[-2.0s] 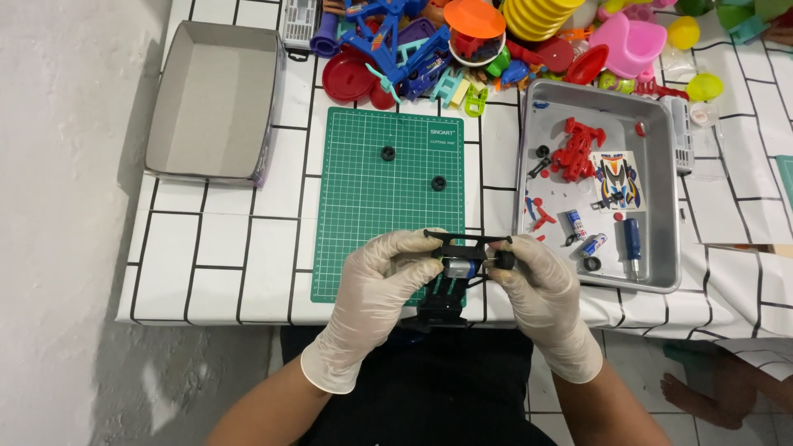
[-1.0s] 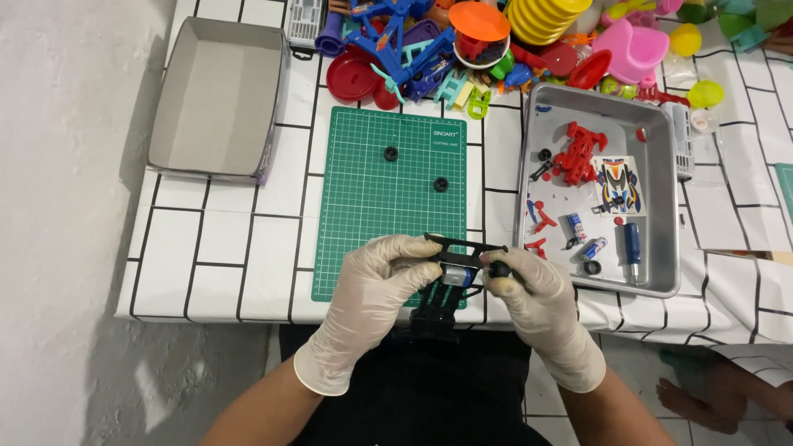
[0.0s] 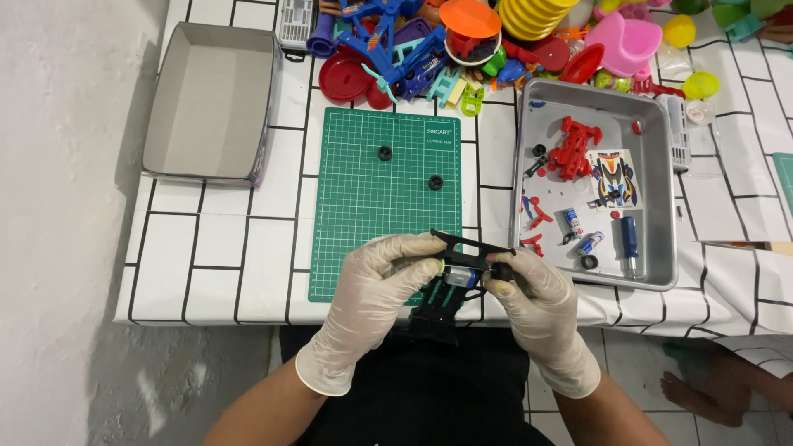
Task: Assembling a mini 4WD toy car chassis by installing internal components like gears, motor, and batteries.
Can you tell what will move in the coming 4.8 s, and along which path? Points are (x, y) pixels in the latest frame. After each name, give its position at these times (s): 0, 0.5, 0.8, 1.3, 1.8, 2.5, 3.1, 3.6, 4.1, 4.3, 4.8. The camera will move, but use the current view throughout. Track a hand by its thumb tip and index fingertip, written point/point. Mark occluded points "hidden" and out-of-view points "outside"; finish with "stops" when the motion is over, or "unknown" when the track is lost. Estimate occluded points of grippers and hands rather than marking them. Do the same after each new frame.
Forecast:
black toy car chassis with motor: (449, 290) (448, 288) (446, 285) (443, 285) (441, 288) (440, 289) (400, 284) (369, 224) (338, 218) (344, 212) (362, 173)
black wheel with metal axle: (501, 271) (505, 275) (506, 273) (499, 274) (492, 268) (481, 270) (441, 289) (399, 261) (351, 269) (351, 261) (351, 210)
left hand: (440, 265)/(440, 244) (446, 261)/(447, 237) (440, 260)/(439, 238) (438, 266)/(433, 246) (435, 265)/(430, 247) (445, 270)/(435, 239) (428, 265)/(436, 222) (329, 194)/(343, 170) (307, 228)/(370, 185) (307, 203)/(372, 186) (342, 150)/(390, 155)
right hand: (489, 284)/(495, 258) (491, 283)/(496, 262) (492, 280)/(494, 262) (481, 281)/(490, 259) (478, 277)/(479, 253) (480, 280)/(484, 254) (449, 261)/(450, 258) (424, 245)/(428, 243) (381, 263)/(387, 254) (382, 274)/(387, 259) (430, 197)/(436, 176)

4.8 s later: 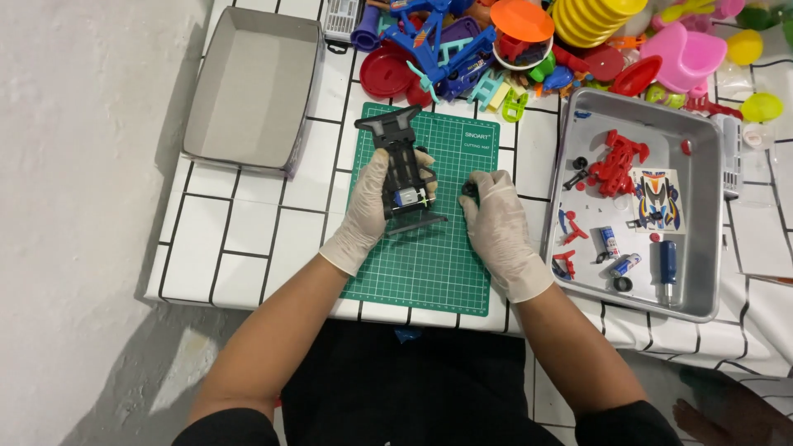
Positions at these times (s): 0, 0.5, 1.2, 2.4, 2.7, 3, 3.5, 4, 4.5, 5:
black wheel: (470, 190) (448, 192) (440, 197) stops
left hand: (385, 147)/(431, 155) (387, 150)/(430, 156) (385, 146)/(435, 155) (404, 154)/(432, 167) (407, 155)/(431, 168) (410, 159)/(433, 167) (406, 150)/(428, 147) (404, 158)/(421, 152) (419, 170)/(431, 156) (416, 169)/(427, 159)
right hand: (463, 200)/(472, 179) (445, 204)/(455, 171) (443, 202)/(441, 184) (440, 207)/(445, 196) (437, 208)/(442, 197) (438, 208)/(443, 197) (441, 197)/(441, 182) (446, 193)/(436, 197) (449, 199)/(437, 206) (450, 194)/(434, 195)

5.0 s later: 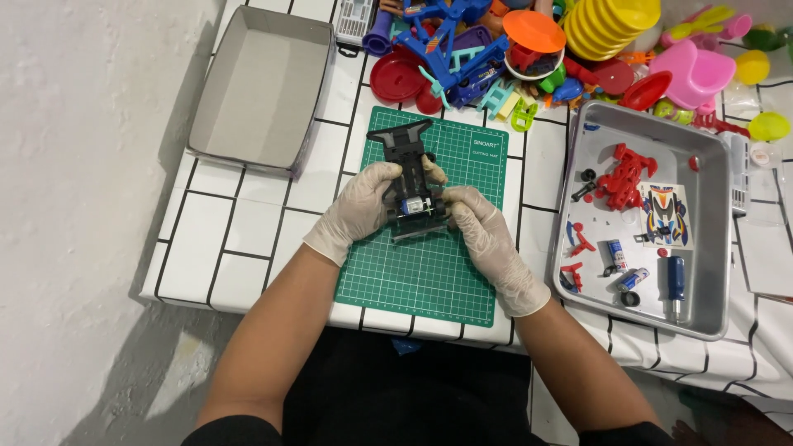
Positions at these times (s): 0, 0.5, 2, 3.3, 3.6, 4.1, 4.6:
black toy car chassis with motor: (410, 180) (410, 180) (434, 232) (392, 196) (393, 196) (392, 197) (397, 202)
black wheel with metal axle: (390, 208) (390, 209) (411, 258) (366, 218) (363, 213) (360, 214) (362, 221)
black wheel: (440, 206) (438, 206) (451, 265) (412, 226) (410, 222) (409, 223) (407, 235)
black wheel with metal axle: (430, 157) (430, 157) (430, 157) (460, 177) (471, 198) (457, 203) (464, 196)
left hand: (424, 173)/(436, 163) (422, 173)/(434, 161) (427, 206)/(456, 200) (383, 174)/(384, 167) (396, 173)/(406, 162) (394, 174)/(406, 163) (398, 179)/(412, 166)
right hand: (457, 201)/(439, 201) (456, 201)/(440, 208) (447, 212)/(446, 185) (460, 182)/(455, 153) (458, 198)/(456, 184) (440, 210)/(442, 193) (456, 198)/(446, 182)

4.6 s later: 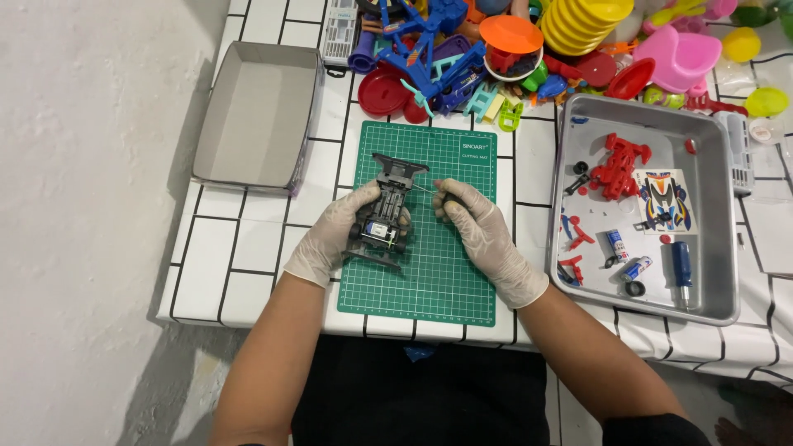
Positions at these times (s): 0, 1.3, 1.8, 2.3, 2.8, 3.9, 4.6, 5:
black toy car chassis with motor: (388, 211) (429, 223) (448, 221) (431, 242) (421, 177) (421, 185) (421, 192) (424, 194)
black wheel with metal axle: (356, 232) (407, 248) (416, 213) (425, 176) (435, 136) (446, 160) (445, 173) (447, 174)
black wheel: (400, 242) (450, 249) (432, 219) (414, 187) (394, 154) (406, 154) (410, 161) (411, 164)
black rubber tire: (634, 287) (634, 287) (634, 287) (634, 287) (634, 287) (634, 287) (640, 291) (635, 225)
left hand: (385, 189)/(400, 175) (434, 210)/(442, 187) (419, 233)/(445, 193) (412, 223)/(430, 212) (422, 217)/(431, 180) (405, 215)/(431, 190) (411, 211)/(430, 203) (420, 212)/(428, 198)
right hand: (444, 202)/(434, 187) (449, 197)/(452, 185) (441, 200)/(440, 176) (433, 228)/(412, 204) (656, 235)/(655, 210) (660, 284)/(670, 279) (652, 295)/(655, 280) (640, 231)/(631, 219)

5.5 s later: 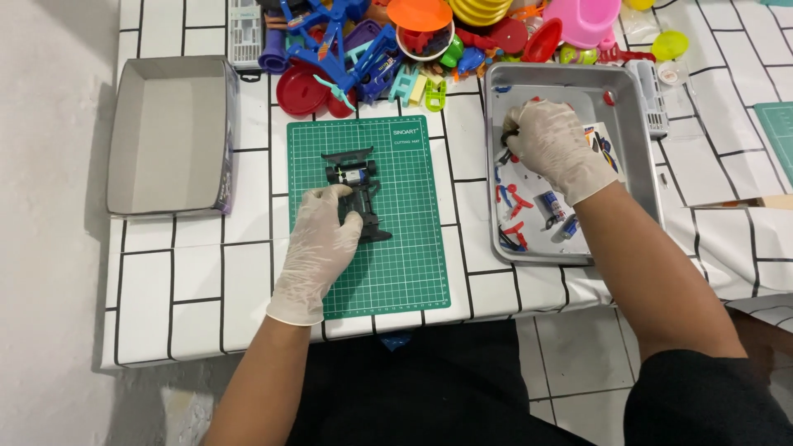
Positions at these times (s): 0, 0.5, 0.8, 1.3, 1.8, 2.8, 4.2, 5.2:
black rubber tire: (533, 169) (499, 150) (448, 228) (432, 239) (426, 244) (435, 241) (414, 209) (388, 216)
black wheel hub: (508, 136) (502, 156) (445, 225) (426, 230) (426, 236) (437, 237) (417, 209) (393, 217)
left hand: (354, 220)/(350, 196) (367, 207)/(362, 184) (444, 237)/(441, 212) (428, 236)/(427, 222) (436, 258)/(420, 228) (438, 247)/(432, 225) (339, 222)/(338, 206) (369, 240)/(352, 205)
right hand: (514, 140)/(509, 133) (503, 157)/(496, 135) (442, 229)/(452, 215) (428, 240)/(444, 228) (426, 245)/(437, 237) (442, 243)/(448, 230) (412, 224)/(416, 195) (395, 221)/(388, 205)

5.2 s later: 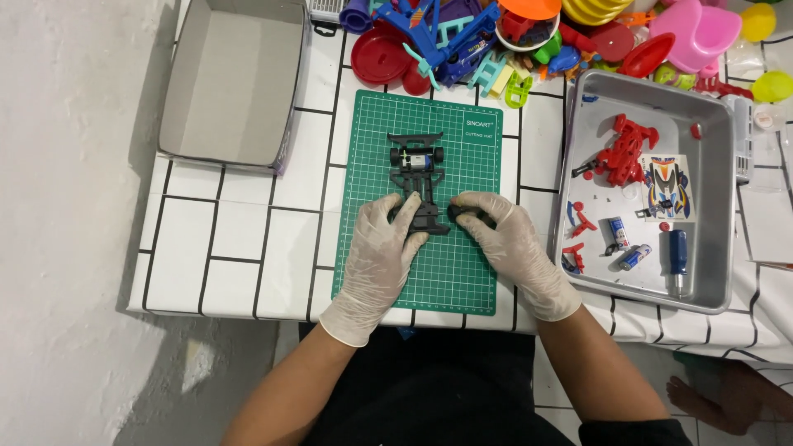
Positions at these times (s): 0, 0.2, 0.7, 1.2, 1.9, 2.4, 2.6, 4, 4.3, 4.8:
black toy car chassis with motor: (418, 183) (418, 185) (417, 185) (420, 185) (422, 186) (422, 186) (425, 187) (434, 228) (431, 227) (423, 193)
black wheel with metal axle: (439, 155) (439, 156) (438, 156) (441, 157) (444, 159) (444, 159) (446, 161) (454, 198) (447, 182) (438, 160)
black wheel: (395, 157) (394, 159) (394, 158) (397, 157) (400, 159) (400, 158) (403, 160) (414, 197) (411, 196) (398, 173)
black wheel with metal axle: hidden hidden hidden hidden hidden hidden hidden hidden (407, 254) (409, 225)
black rubber tire: (455, 213) (453, 213) (452, 212) (450, 213) (447, 215) (446, 216) (447, 216) (452, 253) (450, 252) (451, 213)
black wheel hub: (455, 213) (453, 213) (452, 212) (450, 213) (447, 215) (446, 216) (447, 216) (452, 253) (450, 252) (451, 213)
left hand: (426, 232)/(418, 193) (429, 237)/(419, 195) (431, 236)/(420, 195) (427, 234)/(419, 194) (429, 236)/(422, 197) (428, 236)/(422, 196) (429, 236)/(423, 196) (413, 217)/(416, 212) (413, 159)/(412, 155) (410, 142)/(398, 148)
right hand: (457, 218)/(452, 199) (455, 215)/(452, 199) (450, 216)/(448, 200) (448, 217)/(451, 200) (445, 219)/(447, 204) (445, 220)/(446, 205) (445, 221)/(446, 204) (455, 231)/(461, 199) (421, 280)/(428, 219) (436, 236)/(449, 189)

